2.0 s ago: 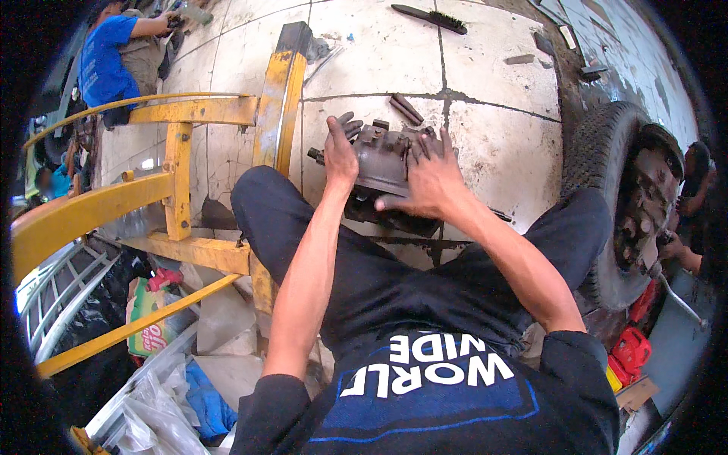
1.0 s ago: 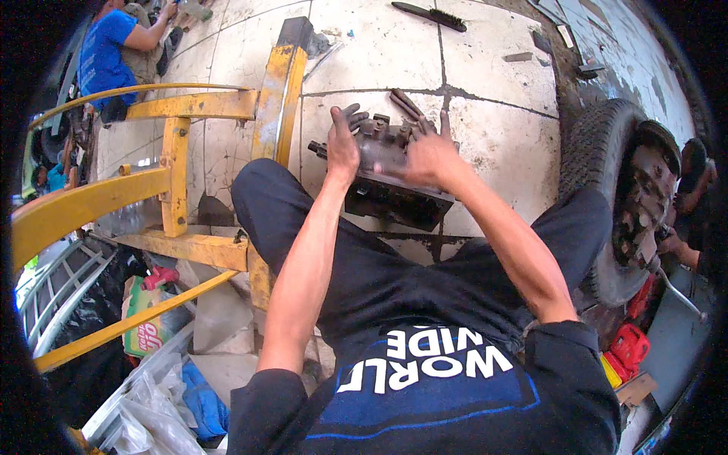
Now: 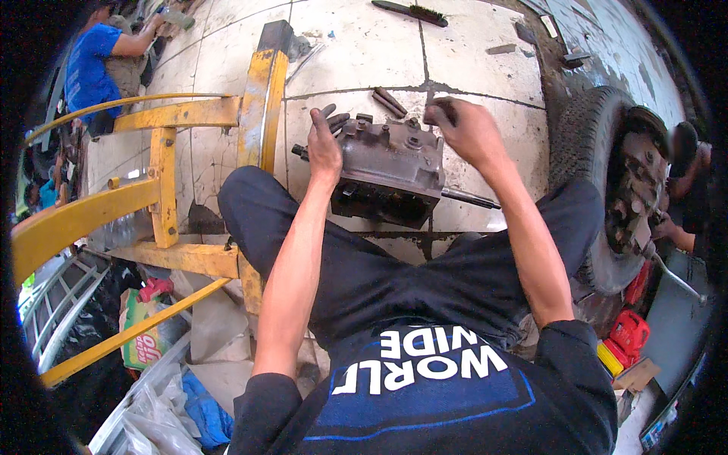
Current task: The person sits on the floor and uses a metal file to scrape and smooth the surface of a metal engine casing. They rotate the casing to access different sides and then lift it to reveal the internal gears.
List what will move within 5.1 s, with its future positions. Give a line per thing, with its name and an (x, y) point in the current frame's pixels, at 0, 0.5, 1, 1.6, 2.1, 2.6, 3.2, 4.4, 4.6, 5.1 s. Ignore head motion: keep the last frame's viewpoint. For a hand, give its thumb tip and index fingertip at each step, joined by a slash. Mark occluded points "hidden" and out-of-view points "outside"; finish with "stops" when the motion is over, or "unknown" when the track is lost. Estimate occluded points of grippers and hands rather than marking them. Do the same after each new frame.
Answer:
flat brown abrasive file: (433, 111) (395, 135) (398, 128) (453, 114) (426, 155) (426, 151) (425, 158) (425, 155) (386, 186) (389, 185)
left hand: (310, 108)/(335, 106) (311, 109)/(336, 107) (311, 109)/(335, 107) (360, 118)/(353, 112) (343, 119)/(339, 113) (341, 119)/(338, 112) (353, 120)/(355, 113) (339, 134)/(346, 127) (333, 132)/(347, 123) (335, 130)/(348, 121)
right hand: (434, 116)/(432, 106) (401, 144)/(395, 132) (406, 125)/(415, 121) (456, 128)/(448, 108) (406, 175)/(422, 146) (407, 180)/(425, 141) (390, 188)/(429, 142) (432, 176)/(424, 148) (390, 212)/(400, 163) (388, 221)/(401, 166)

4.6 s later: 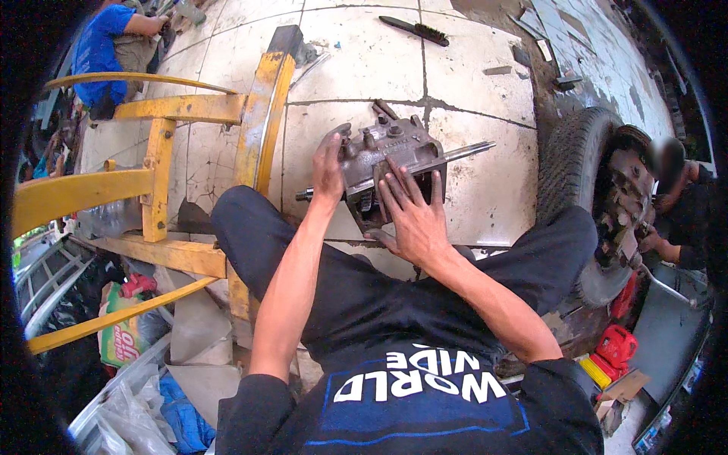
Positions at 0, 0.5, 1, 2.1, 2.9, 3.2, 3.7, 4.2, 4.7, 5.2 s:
metal gearbox casing with shaft: (391, 172) (392, 170) (393, 168) (389, 169) (389, 170) (388, 171) (385, 170) (388, 157) stops
flat brown abrasive file: (383, 191) (387, 191) (366, 204) (351, 191) (352, 203) (424, 183) (427, 123) (421, 105) (383, 187) (388, 182)
left hand: (336, 134)/(349, 128) (339, 132)/(351, 127) (325, 133)/(351, 130) (325, 157)/(339, 174) (329, 156)/(333, 168) (341, 170)/(330, 152) (341, 151)/(340, 140) (343, 151)/(340, 145) (348, 175)/(342, 142) (344, 173)/(349, 149)
right hand: (385, 217)/(399, 169) (383, 225)/(399, 173) (358, 234)/(376, 181) (346, 222)/(357, 168) (351, 226)/(349, 193) (428, 173)/(425, 167) (423, 141)/(424, 119) (421, 116)/(423, 105) (391, 199)/(374, 176) (388, 193)/(380, 169)

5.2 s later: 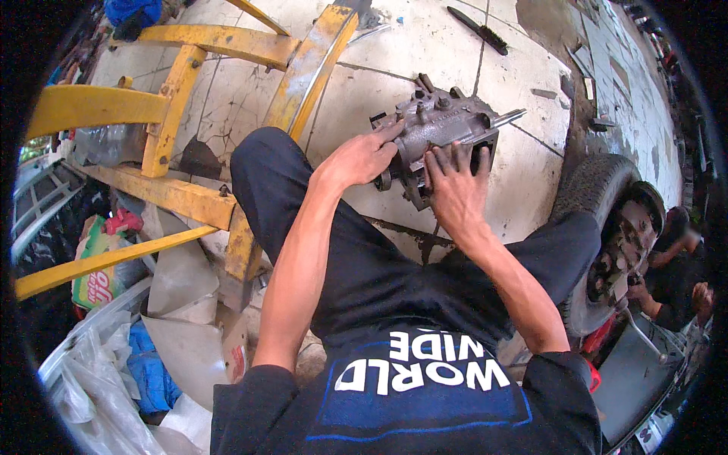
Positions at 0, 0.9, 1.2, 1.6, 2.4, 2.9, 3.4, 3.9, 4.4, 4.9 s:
metal gearbox casing with shaft: (441, 144) (443, 142) (442, 144) (444, 144) (445, 140) (437, 146) (427, 130) (425, 133) (423, 148) (420, 148)
flat brown abrasive file: (431, 171) (409, 176) (405, 180) (410, 180) (419, 179) (481, 103) (475, 84) (486, 94) (493, 115) (493, 118)
left hand: (389, 149)/(397, 127) (384, 147)/(387, 133) (381, 150)/(385, 135) (387, 132)/(377, 133) (415, 139)/(382, 117) (406, 148)/(378, 120) (392, 135)/(371, 107) (391, 126)/(365, 100) (382, 139)/(363, 113) (373, 118)/(364, 109)
right hand: (428, 181)/(426, 156) (416, 187)/(418, 152) (411, 189)/(415, 157) (411, 176)/(419, 144) (432, 180)/(428, 159) (487, 114)/(481, 110) (487, 93)/(479, 91) (496, 99)/(485, 87) (506, 119)/(491, 105) (494, 115)/(491, 114)

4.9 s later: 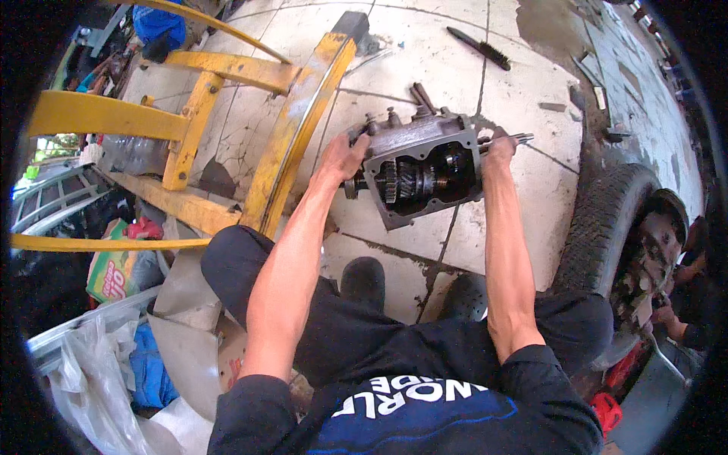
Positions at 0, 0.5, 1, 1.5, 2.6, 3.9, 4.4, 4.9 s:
metal gearbox casing with shaft: (422, 168) (408, 138) (407, 129) (402, 129) (412, 132) (432, 127) (433, 127) (445, 133)
flat brown abrasive file: (498, 134) (491, 123) (483, 112) (475, 101) (469, 106) (446, 181) (464, 190) (468, 198)
left hand: (370, 138)/(365, 131) (345, 105)/(344, 118) (337, 112)/(335, 124) (349, 166)/(365, 176) (432, 193)/(412, 186) (432, 207)/(457, 148) (445, 206)/(460, 166) (446, 216)/(467, 176)
right hand: (499, 131)/(496, 131) (475, 95)/(468, 95) (465, 69)/(460, 78) (472, 98)/(472, 103) (471, 111)/(473, 117) (450, 212)/(439, 189) (452, 217)/(444, 197) (454, 222)/(449, 203)

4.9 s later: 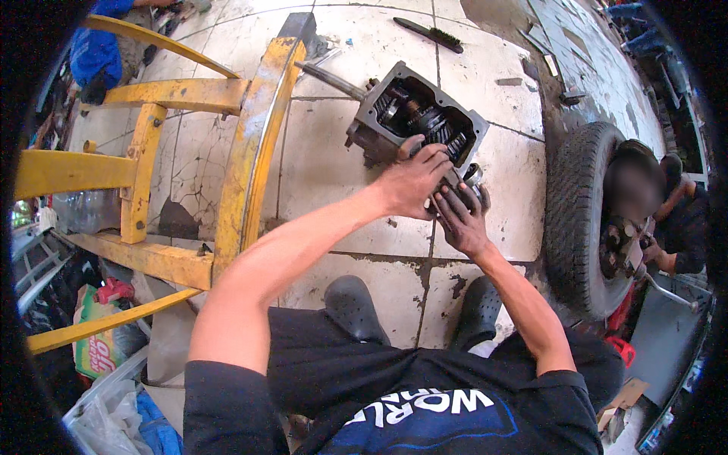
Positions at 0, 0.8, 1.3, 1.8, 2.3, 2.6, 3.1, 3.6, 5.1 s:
metal gearbox casing with shaft: (417, 125) (417, 120) (412, 127) (415, 125) (415, 122) (415, 121) (412, 123) (419, 129) (387, 142)
flat brown abrasive file: (449, 188) (395, 166) (412, 179) (422, 181) (421, 179) (431, 180) (488, 188) (480, 162) (452, 139)
left hand: (432, 211)/(448, 166) (383, 142)/(403, 122) (408, 156)/(416, 132) (414, 158)/(414, 133) (414, 159)/(417, 130) (410, 163)/(417, 128) (415, 162)/(418, 148) (458, 159)/(439, 144) (372, 121)/(339, 118)
right hand: (439, 215)/(433, 196) (413, 214)/(401, 181) (430, 219)/(418, 186) (446, 219)/(420, 195) (443, 212)/(424, 186) (447, 212)/(431, 186) (489, 194)/(486, 182) (475, 172)/(478, 156) (457, 169)/(452, 142)

